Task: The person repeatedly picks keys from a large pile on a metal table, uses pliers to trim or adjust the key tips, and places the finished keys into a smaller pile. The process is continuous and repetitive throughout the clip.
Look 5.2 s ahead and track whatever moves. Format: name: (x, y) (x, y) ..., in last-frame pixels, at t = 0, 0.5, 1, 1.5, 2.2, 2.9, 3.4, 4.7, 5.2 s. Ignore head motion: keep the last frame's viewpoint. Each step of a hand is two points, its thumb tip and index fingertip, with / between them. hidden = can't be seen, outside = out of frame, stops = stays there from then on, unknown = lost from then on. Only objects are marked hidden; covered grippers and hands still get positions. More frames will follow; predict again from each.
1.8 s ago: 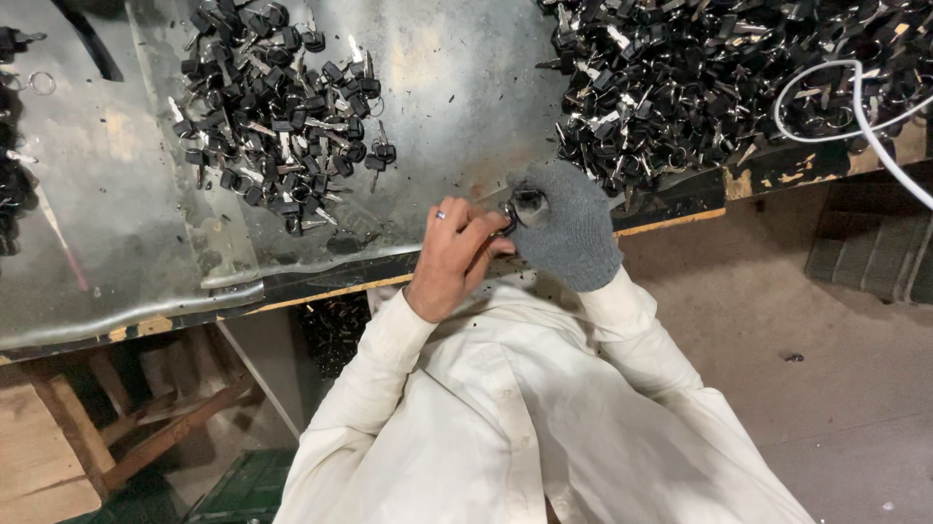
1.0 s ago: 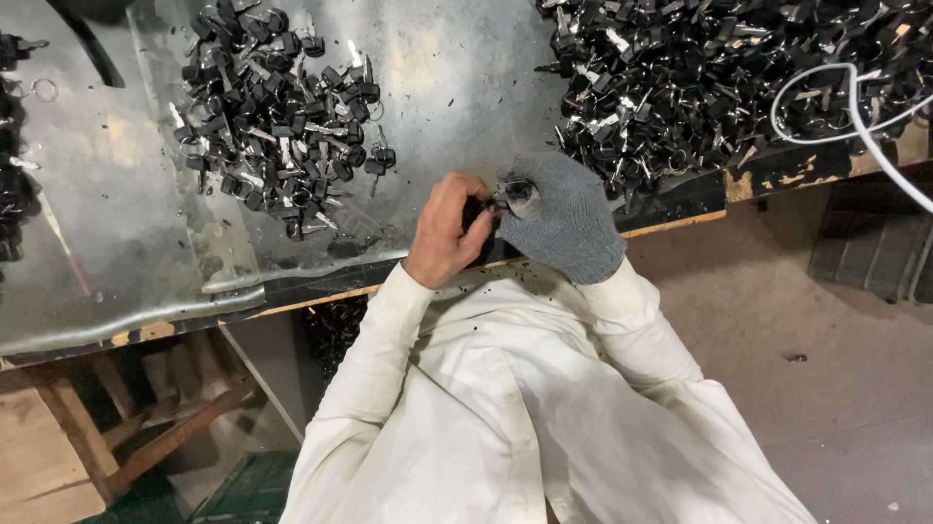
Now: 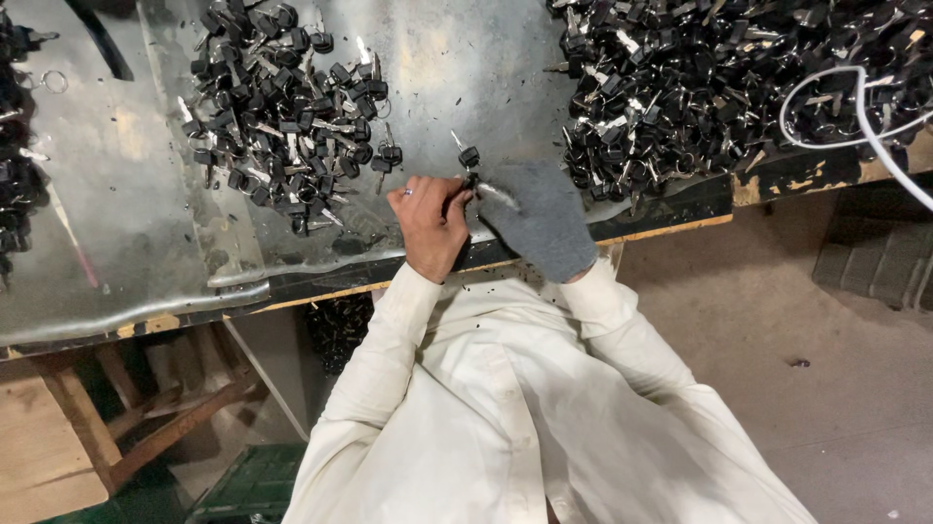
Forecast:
trimming knife with wrapped handle: (499, 196) (494, 202) (539, 210) (538, 213) (561, 212) (540, 174) (498, 211) (499, 222) (513, 228)
black-headed keys on a ring: (469, 169) (469, 168) (488, 219) (381, 153) hidden hidden hidden hidden hidden
black-headed keys on a ring: hidden hidden hidden hidden hidden (508, 178) (470, 183) (489, 173) (491, 172)
left hand: (459, 191)/(461, 187) (463, 189)/(464, 185) (484, 228)/(478, 203) (385, 144)/(374, 142) (582, 83)/(586, 58) (498, 189)/(504, 167) (465, 204)/(464, 193) (467, 206)/(478, 181) (473, 199)/(464, 161)
right hand: (480, 205)/(480, 181) (483, 204)/(480, 177) (508, 233)/(517, 183) (508, 214)/(526, 184) (524, 219)/(549, 188) (530, 165)/(544, 127) (491, 214)/(493, 191) (500, 222)/(499, 198) (515, 227)/(511, 197)

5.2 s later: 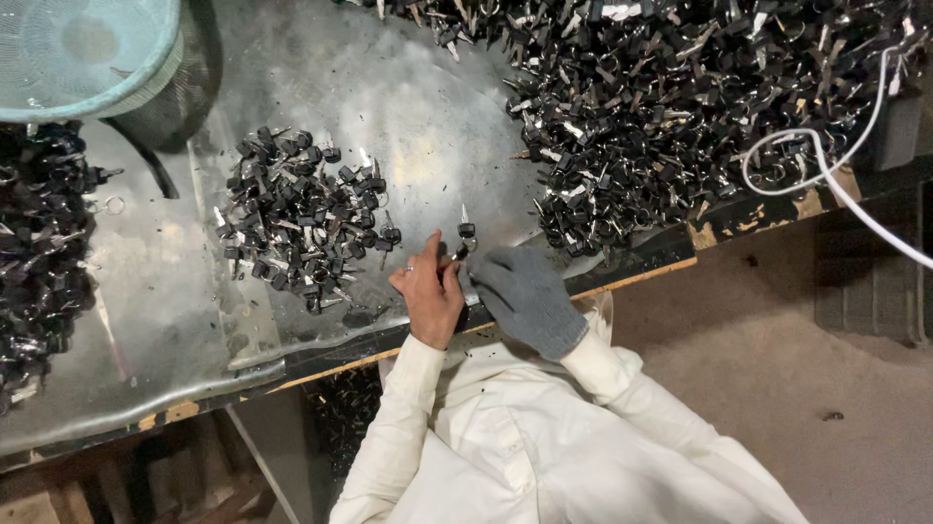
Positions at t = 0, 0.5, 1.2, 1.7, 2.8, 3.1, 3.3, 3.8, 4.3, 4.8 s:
trimming knife with wrapped handle: (483, 285) (485, 269) (472, 298) (505, 275) (489, 270) (510, 275) (512, 269) (501, 234) (489, 279) (492, 267)
black-headed keys on a ring: (464, 243) (464, 251) (453, 263) (475, 297) (461, 256) (471, 290) (481, 287) (476, 238) (475, 248) (470, 244)
left hand: (451, 268)/(439, 236) (459, 277)/(439, 248) (453, 297)/(439, 264) (464, 305)/(472, 287) (459, 275)/(450, 244) (479, 286)/(470, 257) (482, 289)/(480, 285) (466, 254)/(472, 233) (456, 271)/(463, 258) (456, 259)/(460, 250)
right hand: (484, 284)/(478, 260) (475, 279)/(469, 265) (466, 301)/(463, 282) (488, 309)/(487, 243) (482, 279)/(477, 263) (495, 301)/(494, 244) (478, 292)/(488, 240) (489, 246)/(507, 201) (481, 277)/(477, 255) (478, 267)/(477, 245)

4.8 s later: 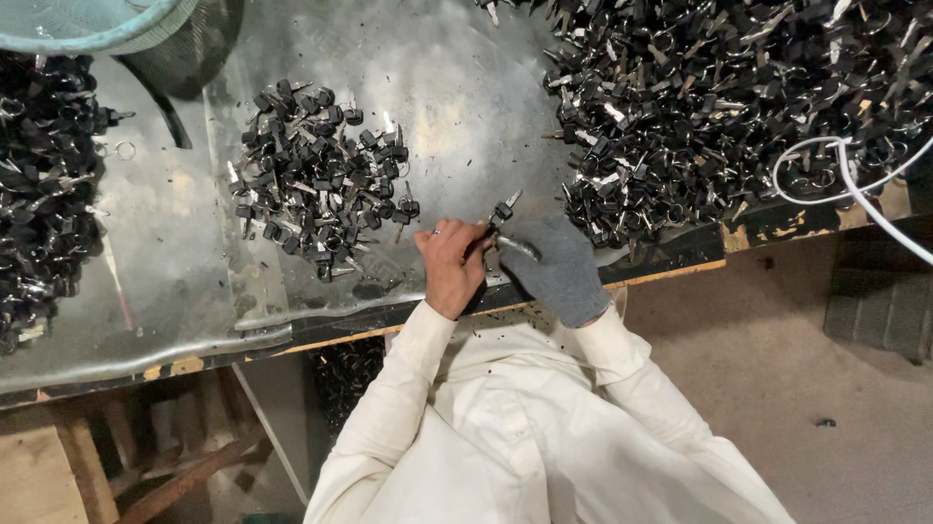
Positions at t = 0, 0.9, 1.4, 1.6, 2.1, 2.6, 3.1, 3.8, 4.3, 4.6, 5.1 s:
trimming knife with wrapped handle: (519, 249) (513, 264) (493, 263) (523, 244) (503, 271) (490, 256) (492, 262) (500, 268) (491, 275) (501, 272) (522, 281)
black-headed keys on a ring: (496, 223) (477, 228) (472, 239) (475, 242) (471, 221) (471, 227) (478, 226) (485, 229) (468, 243) (463, 248) (499, 287)
left hand: (480, 237)/(484, 228) (461, 246)/(462, 224) (472, 274)/(454, 238) (475, 272)/(468, 233) (469, 235)/(467, 226) (463, 252)/(468, 245) (469, 252)/(473, 239) (477, 254)/(469, 222) (465, 260)/(457, 233) (457, 266)/(454, 239) (506, 310)/(502, 288)
right hand: (505, 247)/(505, 225) (503, 259)/(500, 237) (482, 270)/(476, 248) (511, 245)/(512, 228) (504, 278)/(498, 251) (485, 256)/(479, 233) (489, 263)/(484, 243) (492, 259)/(487, 231) (488, 284)/(487, 251) (496, 265)/(487, 248) (493, 305)/(495, 255)

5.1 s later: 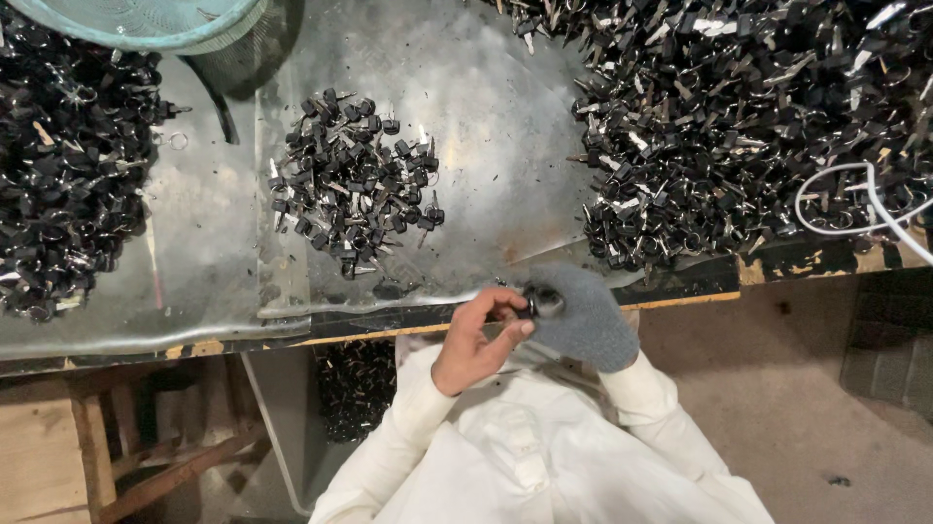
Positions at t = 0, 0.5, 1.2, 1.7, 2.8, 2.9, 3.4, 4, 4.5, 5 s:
trimming knife with wrapped handle: (545, 301) (532, 266) (528, 286) (554, 287) (518, 276) (510, 285) (545, 300) (555, 278) (558, 282) (583, 287)
black-headed keys on a ring: (522, 306) (504, 240) (491, 258) (515, 306) (501, 258) (500, 253) (513, 309) (508, 267) (506, 265) hidden
left hand: (527, 328)/(525, 307) (499, 255)/(498, 242) (479, 279)/(492, 264) (527, 310)/(524, 290) (486, 272)/(488, 270) (485, 273)/(489, 271) (518, 325)/(514, 301) (505, 286)/(501, 261) (500, 279)/(487, 271) (515, 274)/(525, 255)
right hand: (515, 322)/(521, 274) (527, 266)/(537, 234) (515, 294)/(520, 265) (532, 282)/(548, 240) (507, 280)/(510, 258) (505, 281)/(504, 259) (516, 325)/(526, 284) (534, 274)/(546, 235) (524, 283)/(548, 250) (564, 280)/(582, 253)

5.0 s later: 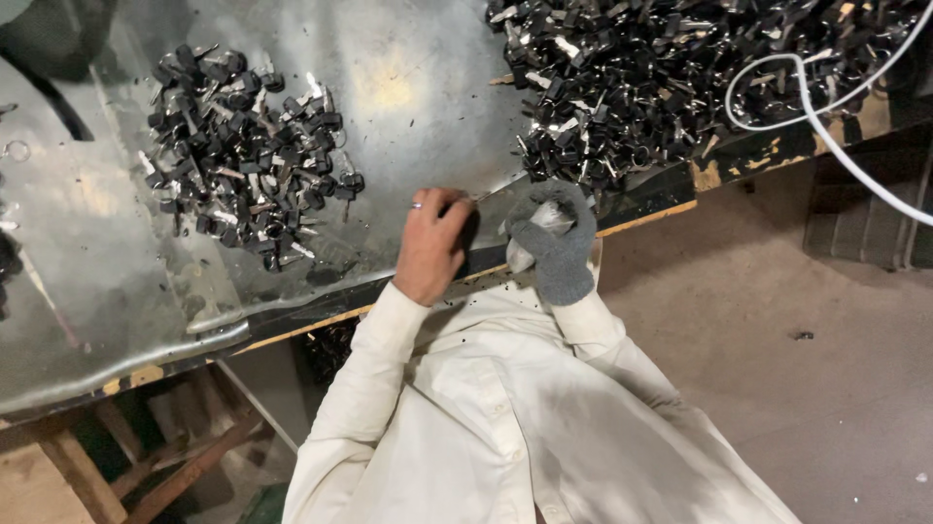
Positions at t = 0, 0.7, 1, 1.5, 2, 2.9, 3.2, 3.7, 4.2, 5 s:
trimming knife with wrapped handle: (539, 229) (541, 228) (532, 224) (490, 268) (663, 189) (540, 163) (516, 223) (489, 230) (489, 227) (473, 247)
black-headed keys on a ring: hidden hidden (458, 54) (457, 261) (486, 242) (458, 233) (484, 230) (473, 197) stops
left hand: (465, 226)/(471, 203) (557, 81)/(608, 23) (445, 75)/(440, 51) (442, 272)/(449, 253) (484, 248)/(491, 233) (457, 258)/(474, 236) (493, 248)/(502, 229) (459, 220)/(456, 208) (452, 230)/(461, 215) (439, 232)/(452, 201)
right hand: (517, 225)/(534, 190) (509, 241)/(526, 203) (510, 244)/(513, 212) (474, 284)/(468, 252) (647, 193)/(673, 166) (518, 169)/(519, 124) (500, 239)/(505, 197) (488, 233)/(489, 200) (479, 233)/(472, 208) (479, 251)/(470, 223)

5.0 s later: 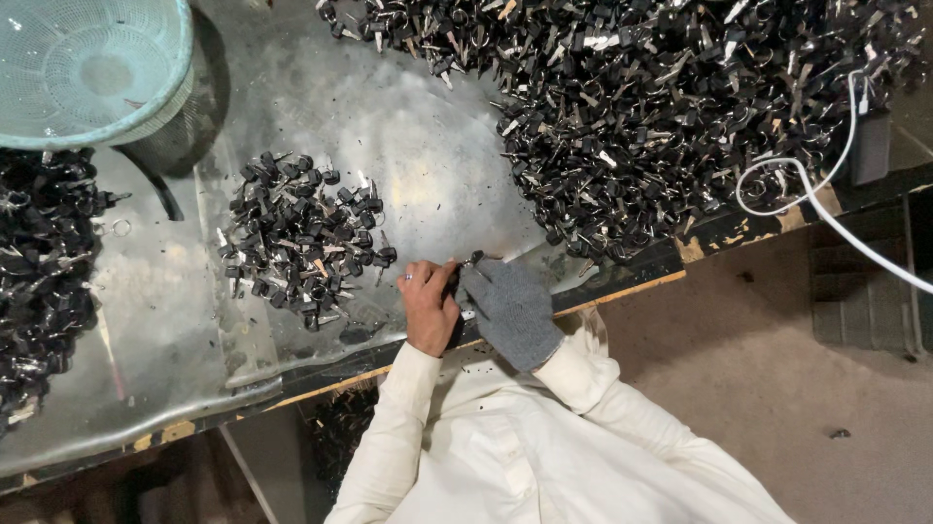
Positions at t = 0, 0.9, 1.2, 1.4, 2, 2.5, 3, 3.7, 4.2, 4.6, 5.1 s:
trimming knife with wrapped handle: (472, 300) (479, 283) (478, 296) (478, 303) (514, 292) (482, 271) (472, 282) (468, 285) (464, 265) (476, 302) (524, 285)
black-headed keys on a ring: (469, 263) (466, 260) (450, 254) (465, 273) (486, 298) (469, 247) (468, 254) (457, 249) (452, 252) (444, 266) (413, 279)
left hand: (444, 293)/(454, 265) (455, 289)/(438, 263) (435, 280)/(429, 260) (462, 295)/(450, 270) (491, 308)/(486, 302) (459, 265)/(455, 248) (448, 281)/(452, 273) (441, 279)/(450, 251) (440, 283)/(446, 258) (440, 279)/(430, 259) (404, 274)/(397, 256)
right hand: (478, 304)/(470, 279) (469, 286)/(463, 270) (476, 314)/(470, 294) (466, 300)/(465, 277) (492, 298)/(497, 254) (481, 282)/(486, 245) (467, 281)/(462, 262) (463, 282)/(458, 262) (459, 272)/(455, 254) (473, 308)/(469, 285) (518, 269)/(512, 239)

